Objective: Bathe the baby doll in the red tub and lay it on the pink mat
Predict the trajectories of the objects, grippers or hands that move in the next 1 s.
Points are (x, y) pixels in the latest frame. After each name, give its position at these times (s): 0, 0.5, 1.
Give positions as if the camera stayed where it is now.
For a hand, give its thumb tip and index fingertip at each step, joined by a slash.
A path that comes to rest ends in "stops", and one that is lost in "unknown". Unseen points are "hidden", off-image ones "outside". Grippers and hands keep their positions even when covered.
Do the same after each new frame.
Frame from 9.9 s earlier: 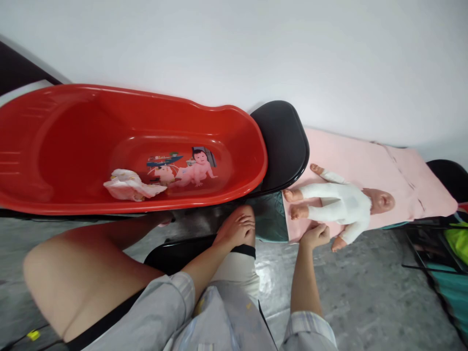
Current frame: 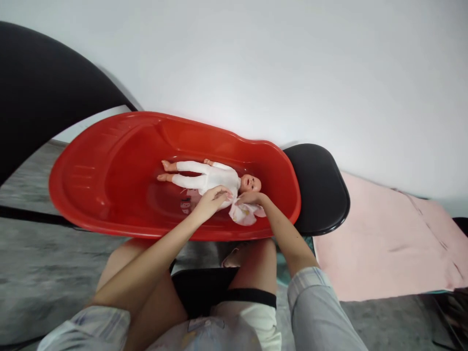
white and pink washcloth: (242, 210) (255, 198) (262, 191)
left hand: (229, 194)/(231, 196) (227, 204)/(227, 198) (239, 195)/(238, 175)

